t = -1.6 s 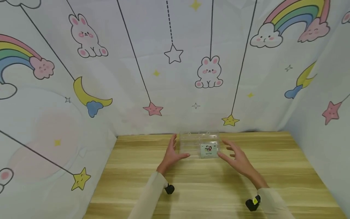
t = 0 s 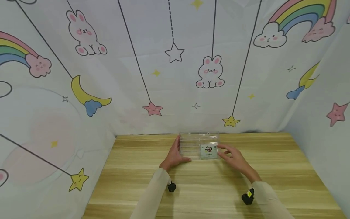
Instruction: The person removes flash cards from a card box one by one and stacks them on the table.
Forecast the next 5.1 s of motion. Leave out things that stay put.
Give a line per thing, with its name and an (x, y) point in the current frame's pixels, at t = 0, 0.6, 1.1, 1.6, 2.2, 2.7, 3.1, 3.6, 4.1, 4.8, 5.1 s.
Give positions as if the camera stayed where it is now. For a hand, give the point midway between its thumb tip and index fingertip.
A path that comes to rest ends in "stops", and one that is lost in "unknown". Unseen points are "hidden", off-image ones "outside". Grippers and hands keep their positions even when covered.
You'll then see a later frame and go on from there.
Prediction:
pale green "wife" flash card: (209, 151) (209, 152) (209, 151) (209, 152) (209, 152) (209, 151) (213, 152) (216, 157) (218, 167) (220, 176) (221, 177)
right hand: (214, 149) (214, 149) (213, 149) (214, 148) (211, 150) (211, 148) (212, 147) (214, 152) (216, 161) (218, 171) (218, 172)

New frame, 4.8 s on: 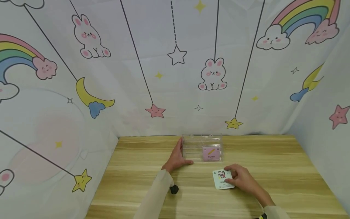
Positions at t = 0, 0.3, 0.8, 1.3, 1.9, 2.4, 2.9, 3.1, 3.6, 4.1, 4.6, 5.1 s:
right hand: (220, 173) (221, 175) (221, 177) (220, 178) (220, 176) (218, 160) (216, 154) (216, 154) (216, 153) (216, 154) stops

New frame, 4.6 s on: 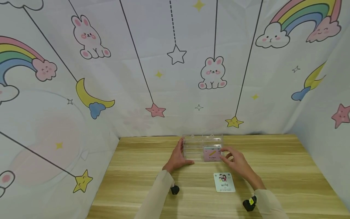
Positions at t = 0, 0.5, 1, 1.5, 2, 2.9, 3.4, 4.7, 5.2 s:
pink "ruler" flash card: (213, 155) (212, 155) (213, 155) (212, 154) (215, 154) (221, 161) (222, 168) (224, 182) (224, 183)
right hand: (216, 153) (214, 155) (213, 154) (214, 153) (214, 152) (219, 157) (221, 163) (221, 177) (222, 179)

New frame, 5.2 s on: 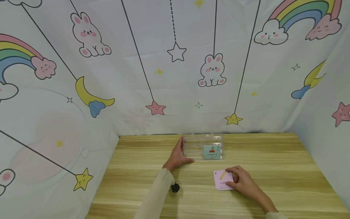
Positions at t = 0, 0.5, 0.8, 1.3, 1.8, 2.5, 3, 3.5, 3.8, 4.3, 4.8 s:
right hand: (221, 175) (222, 176) (222, 176) (222, 176) (222, 171) (217, 153) (215, 149) stops

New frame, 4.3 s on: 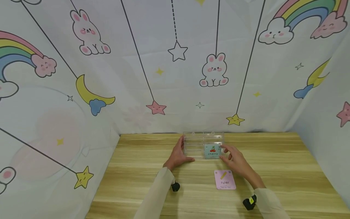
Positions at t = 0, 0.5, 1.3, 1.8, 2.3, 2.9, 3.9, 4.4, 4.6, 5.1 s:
light blue "cherry" flash card: (213, 151) (212, 152) (213, 153) (213, 152) (215, 151) (219, 153) (224, 167) (226, 177) stops
right hand: (216, 151) (216, 151) (215, 154) (214, 152) (215, 150) (217, 151) (223, 163) (224, 172) stops

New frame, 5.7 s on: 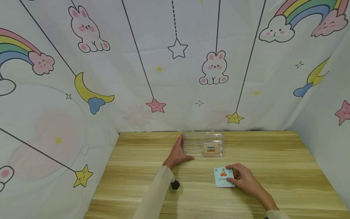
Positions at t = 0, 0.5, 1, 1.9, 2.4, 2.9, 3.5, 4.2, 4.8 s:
right hand: (222, 172) (222, 173) (222, 174) (221, 174) (222, 171) (223, 160) (219, 151) (216, 149) (216, 149)

